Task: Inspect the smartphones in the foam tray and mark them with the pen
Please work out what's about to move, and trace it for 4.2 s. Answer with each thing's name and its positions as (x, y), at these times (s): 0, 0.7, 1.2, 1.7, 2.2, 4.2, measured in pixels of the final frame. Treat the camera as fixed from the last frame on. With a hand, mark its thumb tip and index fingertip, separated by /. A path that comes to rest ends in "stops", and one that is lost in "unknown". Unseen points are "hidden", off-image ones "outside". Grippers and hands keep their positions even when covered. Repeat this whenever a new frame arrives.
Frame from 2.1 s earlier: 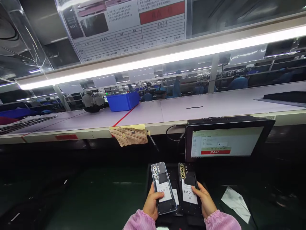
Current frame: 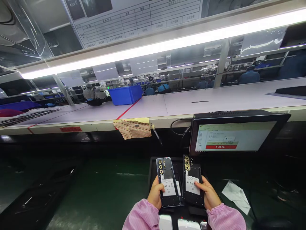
black smartphone with gold camera rings: (193, 181) (189, 184) (189, 184) (171, 186) (166, 184) (160, 183)
left hand: (165, 192)/(165, 175) (165, 187)/(164, 175) (169, 185)/(166, 175) (164, 174)/(169, 174) (164, 176)/(165, 174) (158, 175)/(163, 179)
right hand: (194, 180)/(193, 173) (193, 179)/(190, 175) (193, 179)/(189, 175) (174, 180)/(175, 172) (182, 176)/(191, 168) (162, 170)/(160, 172)

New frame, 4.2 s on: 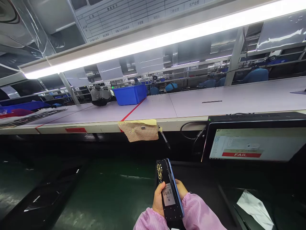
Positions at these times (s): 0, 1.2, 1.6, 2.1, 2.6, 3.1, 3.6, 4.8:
blue-framed smartphone: (175, 188) (178, 187) (178, 187) (178, 187) (179, 187) (180, 188) hidden (184, 186)
black smartphone with gold camera rings: (168, 190) (170, 191) (170, 191) (171, 192) (172, 192) (173, 192) hidden (184, 190)
dark smartphone with white label: hidden (200, 189) (199, 189) (199, 189) (199, 189) (203, 194) (172, 192) (185, 194)
left hand: (166, 181)/(172, 186) (170, 183)/(172, 186) (171, 184)/(171, 184) (171, 184)/(171, 184) (172, 185)/(171, 185) (167, 179)/(175, 182) (171, 184)/(173, 180) (170, 182)/(170, 179)
right hand: (170, 175)/(167, 177) (205, 185)/(203, 178) (204, 185)/(202, 178) (204, 185)/(201, 177) (204, 186)/(201, 177) (203, 182)/(197, 176) (174, 175)/(173, 168) (198, 184)/(195, 179)

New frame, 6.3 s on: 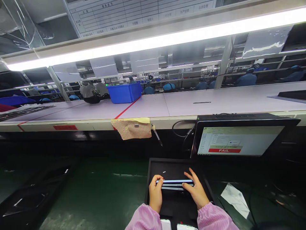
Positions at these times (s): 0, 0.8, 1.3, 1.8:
right hand: (185, 182)/(188, 168) (185, 184)/(192, 168) (182, 196)/(177, 192) (181, 194)/(177, 187)

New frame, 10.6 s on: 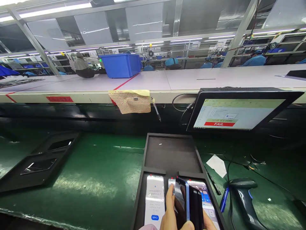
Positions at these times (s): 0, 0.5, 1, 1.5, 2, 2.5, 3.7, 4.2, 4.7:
blue-framed smartphone: (196, 208) (199, 206) (178, 172) (178, 142) (175, 145) (178, 147) (174, 161) (179, 167) (179, 167)
black smartphone with gold camera rings: (183, 206) (179, 197) (175, 188) (177, 145) (175, 147) (178, 149) (174, 164) (179, 178) (179, 178)
dark smartphone with white label: (177, 204) (177, 182) (177, 164) (177, 148) (175, 150) (178, 152) (174, 167) (180, 181) (180, 181)
left hand: (189, 227)/(171, 186) (184, 216)/(174, 184) (176, 188)/(174, 172) (174, 148)/(173, 142) (170, 139)/(174, 143) (167, 144)/(174, 145) (161, 153)/(171, 159) (165, 154)/(177, 159) (166, 155)/(177, 159)

